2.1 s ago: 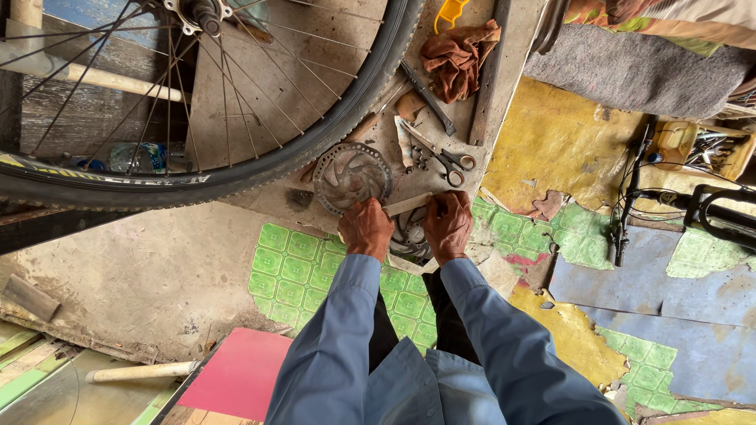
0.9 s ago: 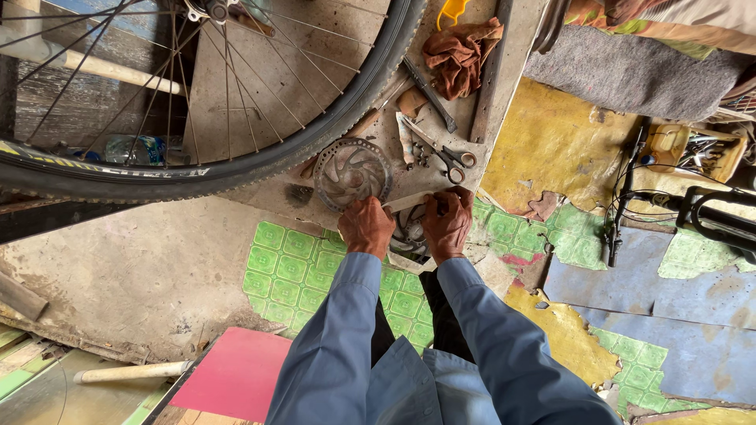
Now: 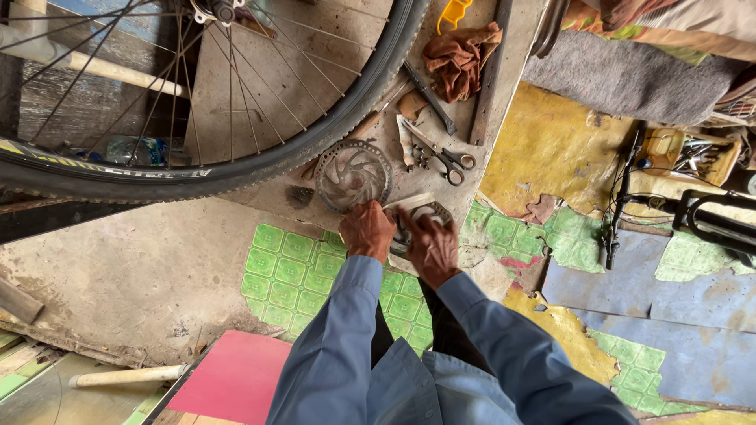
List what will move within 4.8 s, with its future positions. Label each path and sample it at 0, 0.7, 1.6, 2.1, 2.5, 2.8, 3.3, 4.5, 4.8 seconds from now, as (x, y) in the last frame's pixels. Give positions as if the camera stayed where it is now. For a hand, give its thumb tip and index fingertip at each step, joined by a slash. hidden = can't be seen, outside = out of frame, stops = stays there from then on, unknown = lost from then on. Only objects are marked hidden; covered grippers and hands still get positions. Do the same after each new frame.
roll of masking tape: hidden hidden (366, 229) (366, 221) (368, 222) (368, 224) (358, 229) (338, 248) (340, 248)
black-handled scissors: (439, 155) (439, 155) (458, 194) (421, 268) (409, 257) (408, 254) (406, 252) (430, 160) (422, 172)
left hand: (390, 208)/(376, 211) (389, 209)/(378, 215) (382, 226)/(376, 227) (378, 215)/(370, 226) (380, 216)/(371, 228) (378, 219)/(369, 234) (362, 220)/(362, 228) (363, 249)/(343, 249) (362, 250)/(346, 252)
right hand: (416, 227)/(393, 196) (463, 174)/(468, 159) (459, 211)/(473, 195) (423, 282)/(439, 270) (410, 273)/(427, 264) (406, 271)/(423, 262) (406, 273)/(428, 256) (442, 174)/(455, 161) (440, 188)/(440, 174)

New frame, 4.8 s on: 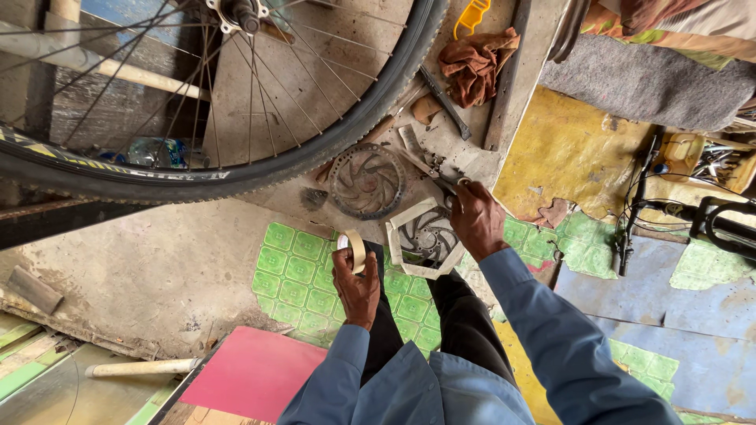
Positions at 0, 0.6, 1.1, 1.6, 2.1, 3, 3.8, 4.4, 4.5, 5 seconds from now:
roll of masking tape: (352, 250) (355, 250) (357, 249) (389, 250) (400, 261) (383, 229) (365, 222) stops
left hand: (374, 252)/(358, 254) (375, 253)/(360, 252) (380, 253)/(362, 251) (400, 258)/(390, 257) (409, 275)/(400, 272) (401, 225)/(386, 230) (407, 203)/(397, 205) (414, 212)/(401, 203) stops
right hand: (453, 192)/(453, 178) (409, 254)/(390, 223) (425, 236)/(425, 203) (422, 236)/(419, 218) (418, 256)/(423, 250) (446, 213)/(454, 213) (447, 199)/(455, 200) stops

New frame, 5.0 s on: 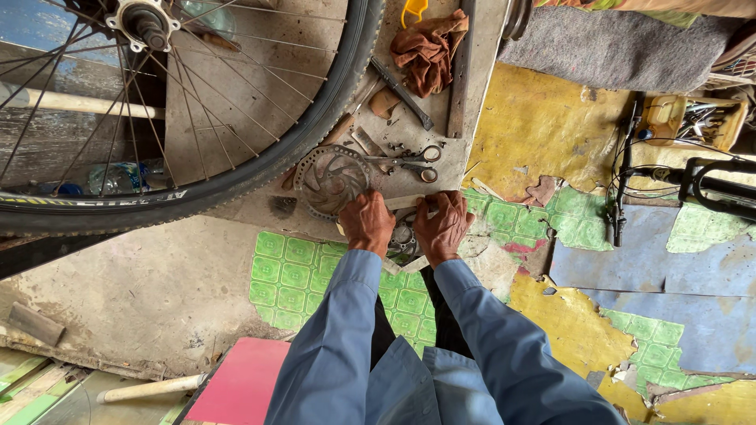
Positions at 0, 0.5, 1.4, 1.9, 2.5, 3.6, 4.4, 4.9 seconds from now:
roll of masking tape: (343, 226) (342, 226) (346, 225) (346, 224) (344, 225) (369, 217) (364, 219) (362, 222)
black-handled scissors: (403, 161) (403, 161) (403, 161) (403, 161) (403, 161) (408, 163) (441, 236) (408, 260)
left hand: (393, 210)/(375, 199) (386, 205)/(374, 200) (389, 201)/(377, 195) (385, 198)/(379, 195) (388, 198)/(378, 194) (376, 207)/(366, 228) (380, 214)/(369, 218) (376, 217)/(367, 224)
right hand: (417, 191)/(426, 193) (417, 192)/(425, 192) (419, 189)/(428, 191) (413, 210)/(406, 183) (418, 236)/(415, 189) (432, 170)/(429, 142) (429, 240)/(456, 226) (407, 275)/(426, 267)

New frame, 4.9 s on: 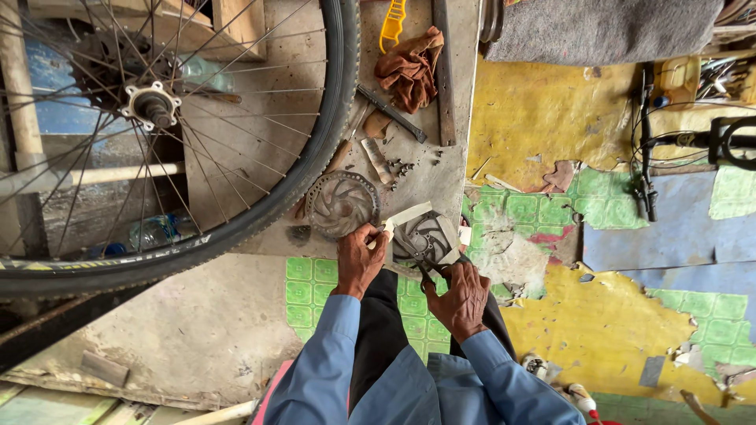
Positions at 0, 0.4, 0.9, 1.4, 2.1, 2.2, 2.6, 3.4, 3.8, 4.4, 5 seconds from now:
roll of masking tape: (374, 238) (374, 240) (369, 241) (337, 240) (340, 275) (338, 274) (344, 273) (390, 268) (397, 263) (392, 252) (357, 242)
black-handled scissors: (424, 269) (413, 262) (414, 261) (433, 209) (416, 150) stops
left hand: (387, 232)/(379, 240) (386, 234)/(376, 246) (381, 232)/(377, 238) (340, 247)/(337, 249) (360, 271)/(347, 272) (359, 271)/(344, 271) (365, 269)/(352, 268) (399, 281)/(388, 275) (401, 277)/(392, 271) (406, 240)/(395, 247) (393, 217)/(386, 217)
right hand: (427, 283)/(444, 273) (417, 278)/(434, 268) (416, 275)/(430, 266) (439, 231)/(456, 212) (398, 230)/(387, 212) (395, 250)/(383, 219) (405, 250)/(378, 228) (413, 237)/(406, 225) (413, 246)/(414, 240) (417, 218)/(421, 218) (410, 193)/(416, 193)

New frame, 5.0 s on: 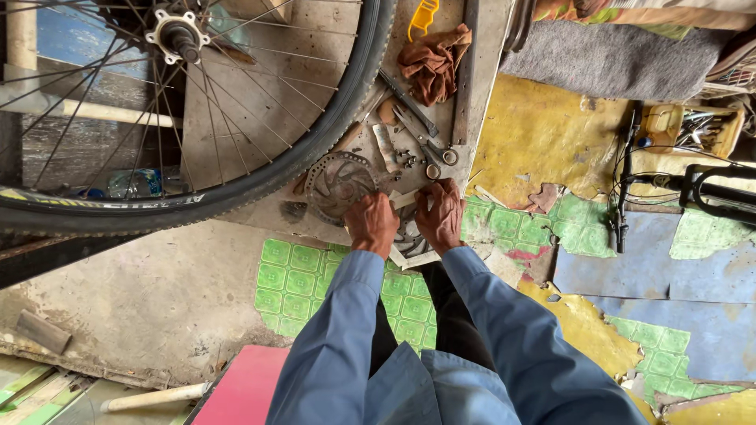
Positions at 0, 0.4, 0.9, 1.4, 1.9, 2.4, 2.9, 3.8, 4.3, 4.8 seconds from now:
roll of masking tape: (351, 227) (351, 227) (352, 227) (352, 226) (351, 226) (351, 227) (351, 227) (375, 207) (373, 213) (372, 219)
black-handled scissors: (425, 146) (425, 146) (425, 146) (425, 146) (425, 146) (425, 146) (425, 146) (426, 152) (441, 178) (413, 251)
right hand: (414, 184)/(420, 185) (413, 185)/(420, 185) (413, 185)/(419, 186) (412, 187)/(418, 186) (410, 187)/(430, 180) (408, 177)/(426, 182) (413, 188)/(427, 183) (431, 164)/(445, 151) (439, 191)/(455, 181) (421, 281)/(435, 271)

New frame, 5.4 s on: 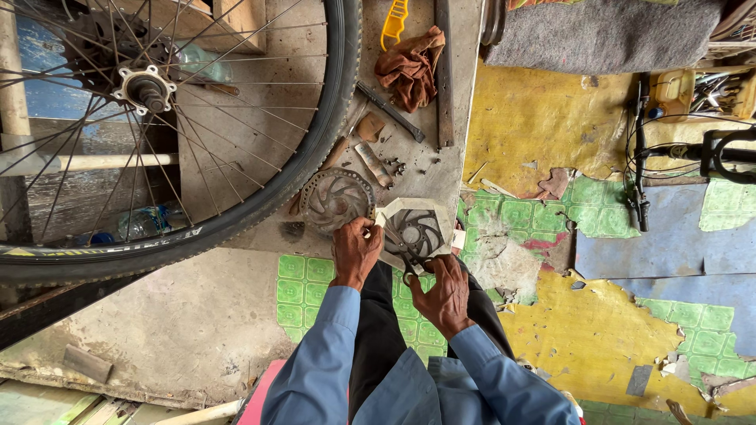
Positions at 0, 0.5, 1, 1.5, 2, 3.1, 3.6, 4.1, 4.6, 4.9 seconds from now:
roll of masking tape: (369, 230) (367, 233) (356, 247) (318, 280) (338, 289) (369, 272) (403, 264) (442, 267) (464, 258) (472, 253)
black-handled scissors: (409, 254) (409, 250) (410, 234) (415, 131) stops
left hand: (379, 224)/(375, 228) (377, 225)/(375, 230) (351, 248)/(357, 253) (325, 281)/(323, 282) (347, 291)/(344, 292) (371, 281)/(375, 283) (407, 275)/(408, 270) (443, 271)/(443, 265) (444, 258)/(435, 257) (408, 256)/(385, 270)
right hand: (411, 277)/(427, 267) (411, 266)/(421, 263) (412, 261)/(432, 236) (429, 156)/(430, 132) (396, 235)/(373, 210) (437, 232)/(441, 207) (430, 276)/(430, 259) (454, 284)/(451, 270) (470, 271)/(467, 267) (476, 267)/(472, 268)

